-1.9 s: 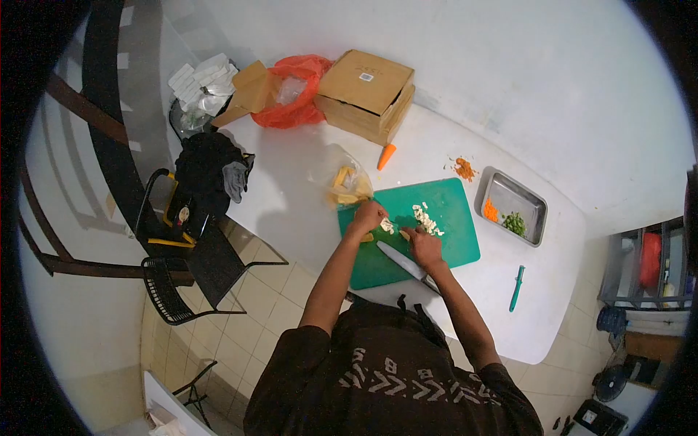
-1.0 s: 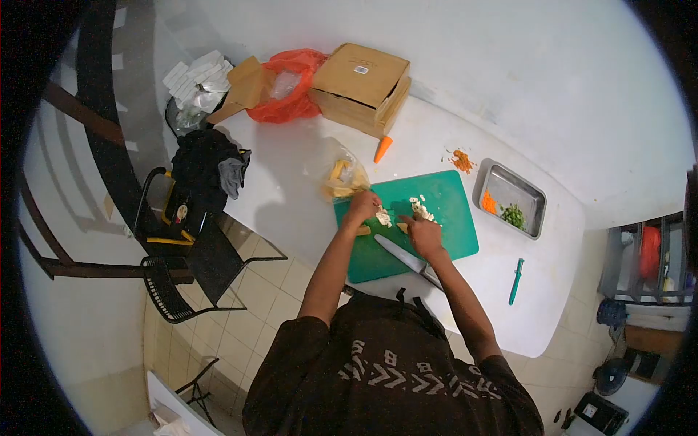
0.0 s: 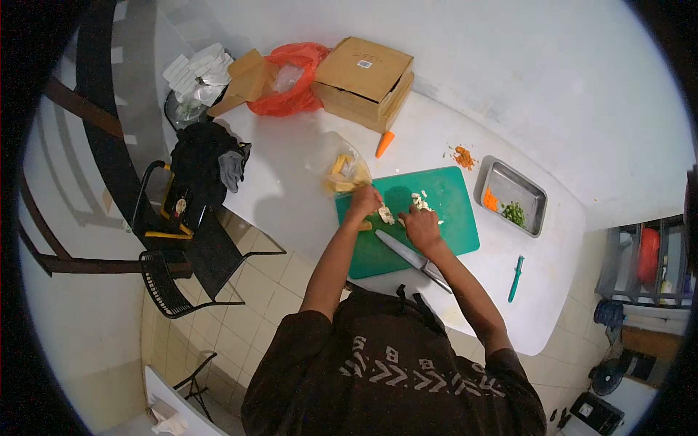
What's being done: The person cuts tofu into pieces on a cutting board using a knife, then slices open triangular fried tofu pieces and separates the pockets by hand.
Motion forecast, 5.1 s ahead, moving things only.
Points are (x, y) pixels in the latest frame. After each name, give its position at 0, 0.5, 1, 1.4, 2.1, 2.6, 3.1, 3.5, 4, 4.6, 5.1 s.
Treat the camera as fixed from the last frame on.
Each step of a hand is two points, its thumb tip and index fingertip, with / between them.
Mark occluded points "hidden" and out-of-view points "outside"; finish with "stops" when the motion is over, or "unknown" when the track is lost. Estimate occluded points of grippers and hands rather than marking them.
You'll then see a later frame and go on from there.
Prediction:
small paring knife: (398, 215) (397, 215) (398, 215) (396, 214) (396, 214) (396, 216) (400, 221) (406, 218) (405, 225) stops
right hand: (409, 221)/(403, 216) (407, 221)/(400, 216) (409, 222)/(401, 216) (404, 220)/(397, 215) (407, 220)/(398, 213) (410, 222)/(401, 218) (413, 228)/(406, 222) (417, 227)/(413, 221) (413, 231)/(413, 225) (420, 235)/(421, 230) (420, 237)/(419, 230)

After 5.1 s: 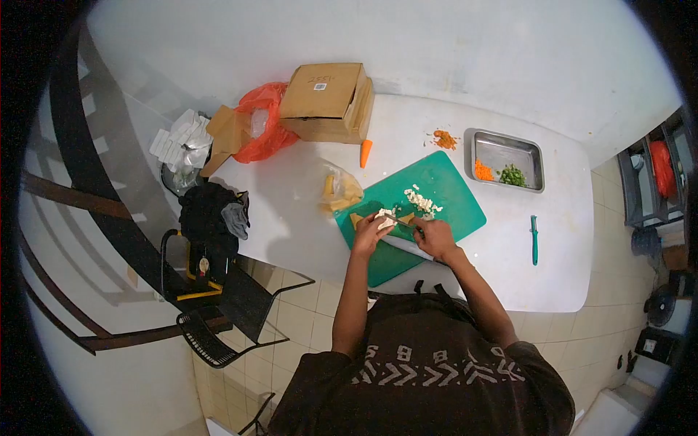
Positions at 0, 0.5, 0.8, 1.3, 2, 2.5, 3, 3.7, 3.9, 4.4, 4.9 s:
right hand: (418, 229)/(416, 223) (419, 228)/(417, 222) (420, 230)/(418, 221) (409, 242)/(410, 235) (405, 242)/(406, 235) (407, 241)/(406, 233) (409, 240)/(408, 233) (408, 236)/(408, 231) stops

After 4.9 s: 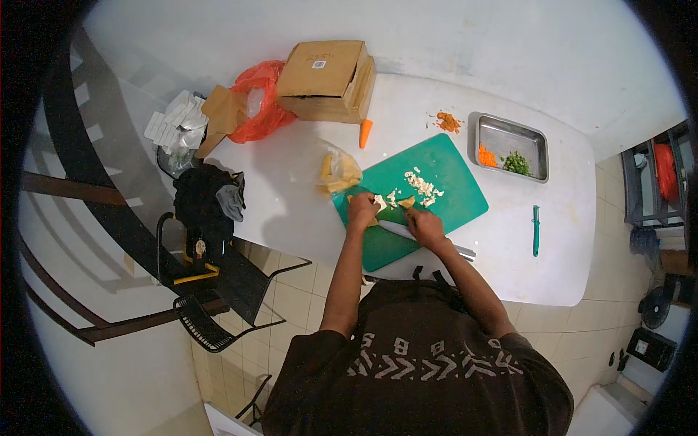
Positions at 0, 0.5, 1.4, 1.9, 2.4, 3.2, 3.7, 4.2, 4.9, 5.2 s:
small paring knife: (402, 207) (401, 207) (401, 207) (402, 207) (402, 207) (401, 206) (400, 206) (400, 206) (400, 206) (395, 220)

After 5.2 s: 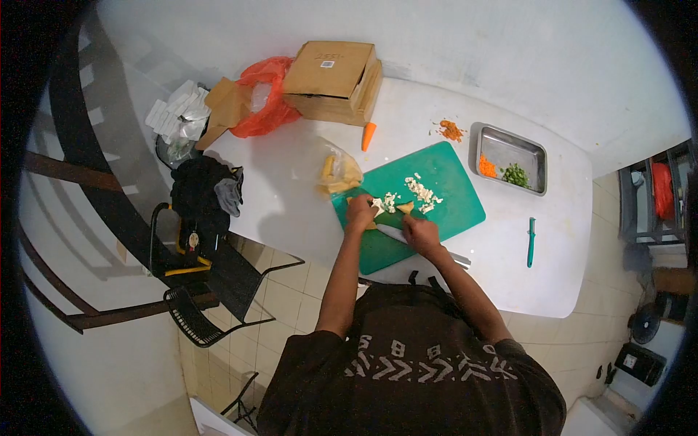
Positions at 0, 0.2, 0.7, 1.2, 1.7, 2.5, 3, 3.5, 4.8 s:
small paring knife: (394, 225) (399, 213) (396, 218) (395, 218) (399, 211) (399, 212) (399, 211) (393, 218) (394, 213)

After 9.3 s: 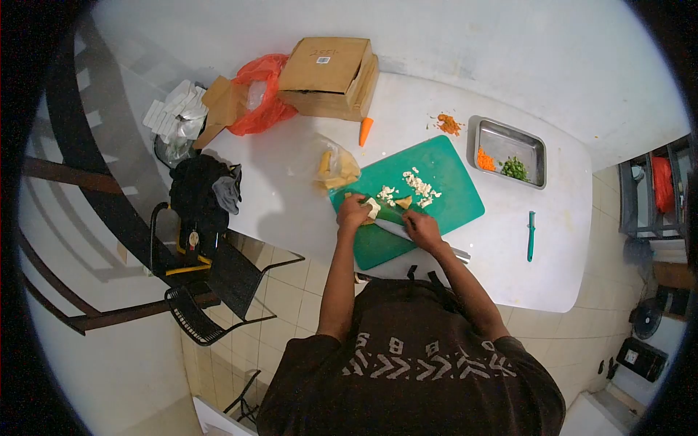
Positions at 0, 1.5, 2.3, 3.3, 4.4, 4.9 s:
small paring knife: (398, 215) (395, 201) (395, 209) (399, 206) (393, 225) (395, 224)
left hand: (368, 204)/(363, 198) (373, 197)/(375, 196) (373, 200)/(378, 190) (376, 206)/(373, 201) (377, 210)/(372, 208) (378, 211)/(371, 208)
right hand: (405, 219)/(406, 217) (406, 215)/(409, 213) (402, 220)/(401, 212) (406, 220)/(407, 214) (402, 233)/(401, 225) (403, 231)/(403, 225)

